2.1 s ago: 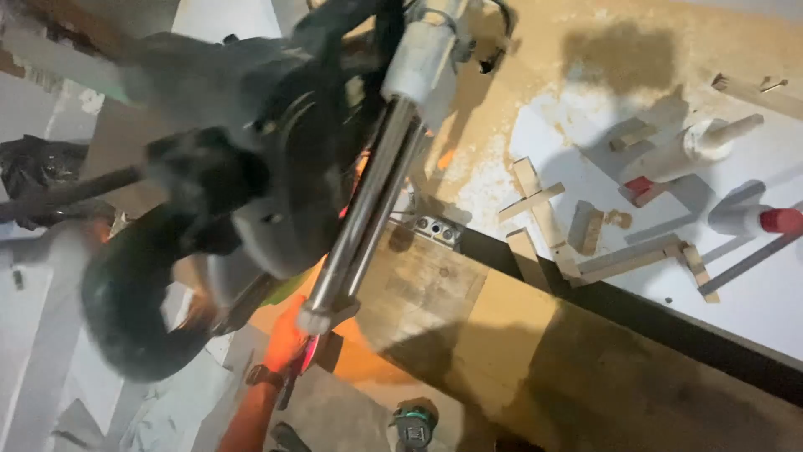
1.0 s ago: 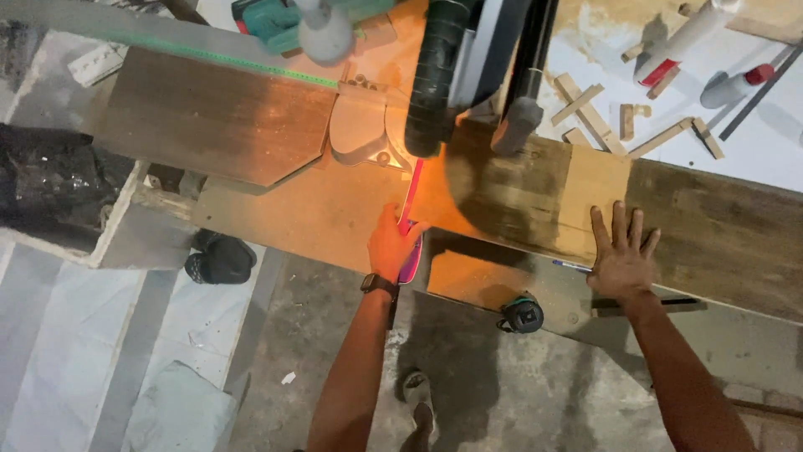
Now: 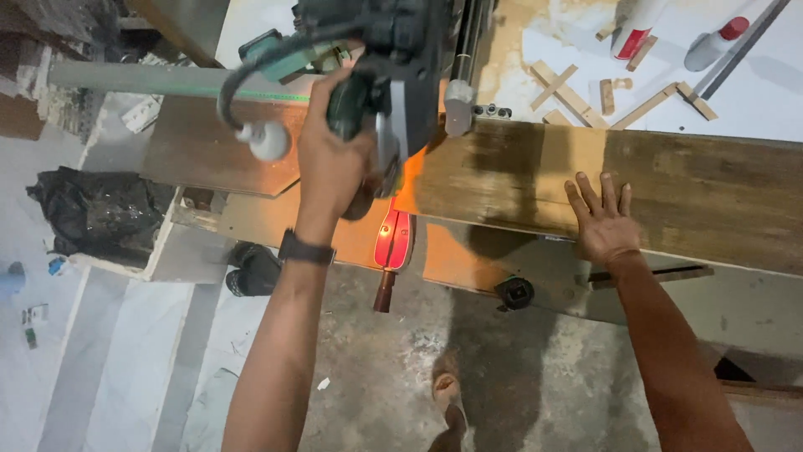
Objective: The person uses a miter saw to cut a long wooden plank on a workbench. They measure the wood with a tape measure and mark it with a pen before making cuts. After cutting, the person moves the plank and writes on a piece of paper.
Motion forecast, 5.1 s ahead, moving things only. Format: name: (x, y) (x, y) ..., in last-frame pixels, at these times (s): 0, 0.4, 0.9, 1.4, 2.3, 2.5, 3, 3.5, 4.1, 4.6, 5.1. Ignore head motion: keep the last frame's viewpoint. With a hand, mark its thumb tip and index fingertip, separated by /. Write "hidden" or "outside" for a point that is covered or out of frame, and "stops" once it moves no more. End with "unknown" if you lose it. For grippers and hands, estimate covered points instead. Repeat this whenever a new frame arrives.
black sliding miter saw head: (395, 75) (381, 120) (374, 138) (374, 145) (377, 164) (380, 156) (378, 125) (384, 103) (396, 76) (403, 63) (409, 25)
left hand: (364, 130)/(353, 73) (357, 227)/(331, 177) (355, 250)/(331, 208) (359, 258)/(337, 224) (368, 263)/(343, 245) (371, 255)/(345, 236) (374, 227)/(349, 204) (382, 195)/(357, 170) (389, 165)/(365, 137) (388, 150)/(366, 116) (387, 135)/(366, 78)

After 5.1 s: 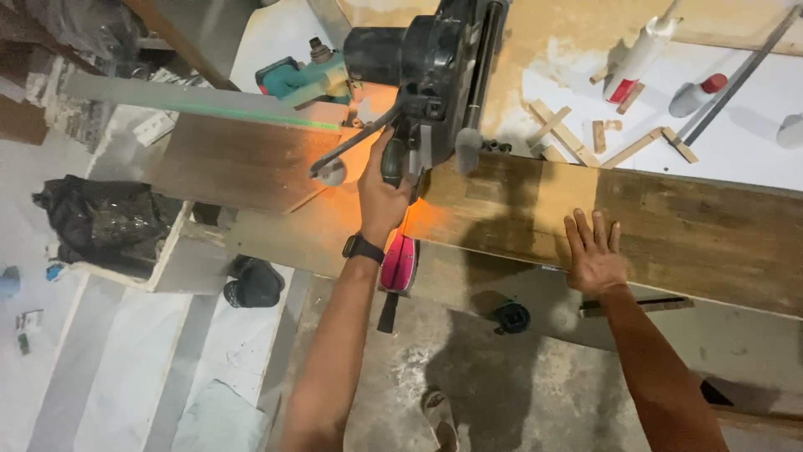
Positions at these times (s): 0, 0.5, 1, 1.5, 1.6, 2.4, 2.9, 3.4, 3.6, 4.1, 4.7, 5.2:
black sliding miter saw head: (429, 78) (430, 59) (427, 43) (415, 56) stops
long wooden plank: (609, 226) (613, 228) (620, 228) (631, 228) (639, 231) (665, 247) (646, 207) (636, 209) (636, 206) (682, 233) stops
blue pen: (551, 267) (553, 268) hidden hidden hidden (556, 286) (603, 198) (600, 191) (616, 179) (688, 302) outside (579, 435)
left hand: (407, 177)/(393, 128) (404, 138)/(394, 77) (395, 97)/(391, 34) (399, 312)/(399, 310) (392, 312)/(390, 307) (436, 238)/(440, 251) (427, 245)/(428, 253) (427, 246)/(427, 250) (427, 241)/(400, 253) (409, 225)/(406, 234) (397, 227)/(393, 229) (418, 341)/(417, 338)
right hand: (576, 272)/(566, 221) (576, 268)/(566, 219) (566, 263)/(566, 218) (567, 268)/(566, 216) (569, 274)/(567, 218) (575, 301)/(566, 250) (607, 203)/(596, 176) (603, 189)/(599, 191) (613, 180)/(602, 176) (675, 304)/(670, 285) (606, 439)/(599, 426) (552, 414)/(546, 403)

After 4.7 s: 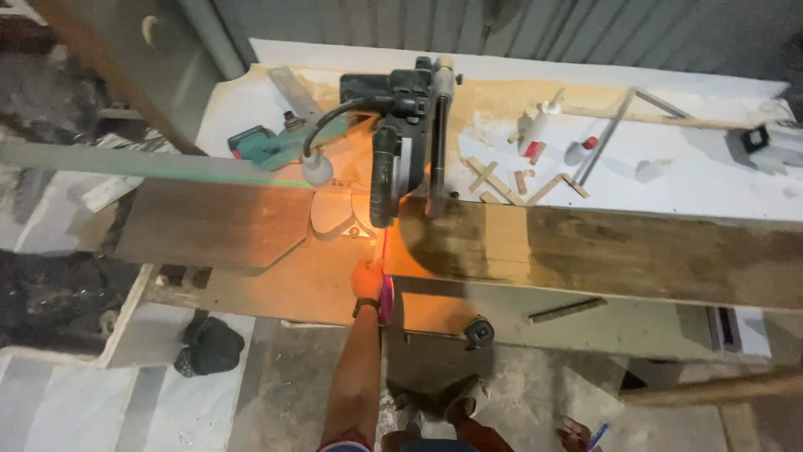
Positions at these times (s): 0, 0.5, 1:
blue pen: (597, 437) (550, 416) (582, 273)
thin wooden offcut strip: hidden (417, 318) (575, 264)
left hand: (376, 259)/(371, 262) (408, 358)/(407, 356) (501, 331)/(498, 329)
right hand: (568, 419)/(560, 411) (527, 402)/(519, 396) (568, 271)/(555, 279)

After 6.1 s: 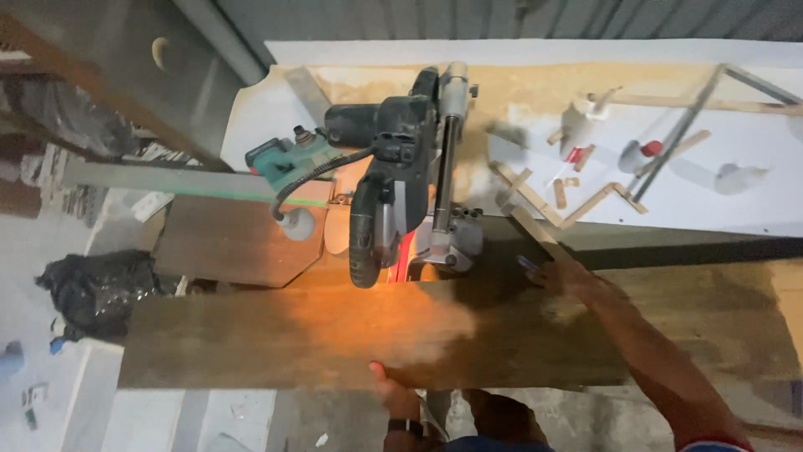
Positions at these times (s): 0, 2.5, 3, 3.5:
long wooden plank: (483, 333) (532, 311) (591, 306) (533, 313)
blue pen: (528, 265) (561, 386) (549, 338) (490, 330)
right hand: (545, 278)/(530, 279) (533, 372)/(547, 372) (530, 348)/(564, 353) (490, 334)/(507, 333)

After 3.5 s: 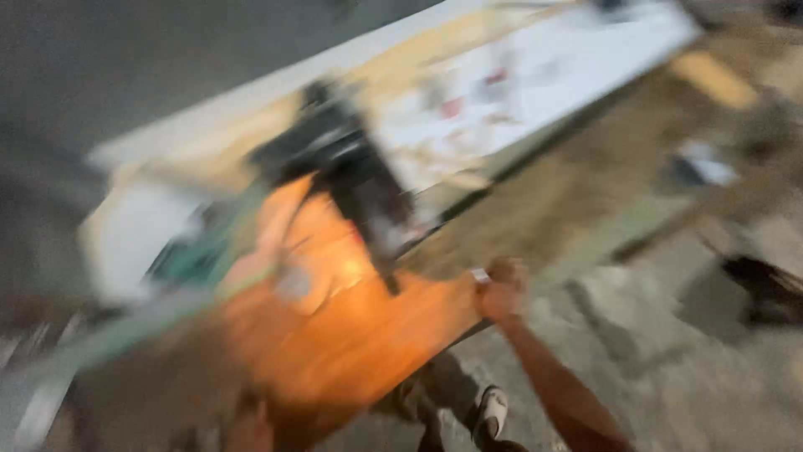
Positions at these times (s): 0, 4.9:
long wooden plank: (502, 239) (501, 211)
blue pen: (479, 276) (617, 217)
right hand: (482, 279)/(493, 269) (606, 217)/(601, 222)

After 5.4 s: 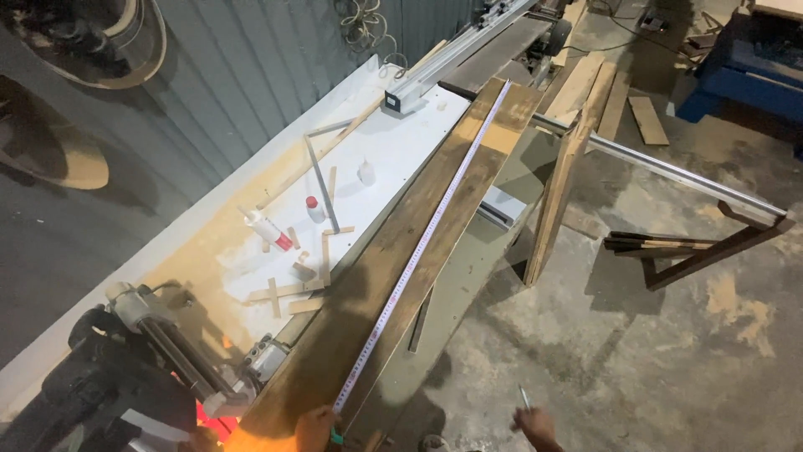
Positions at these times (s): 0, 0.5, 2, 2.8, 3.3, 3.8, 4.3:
green and black tape measure: (331, 438) outside outside outside outside outside outside
blue pen: (524, 399) (537, 423) outside outside outside outside outside
left hand: (332, 412)/(340, 420) (296, 444)/(295, 449) outside outside outside outside outside
right hand: (517, 407)/(511, 423) (544, 449)/outside outside outside outside outside outside

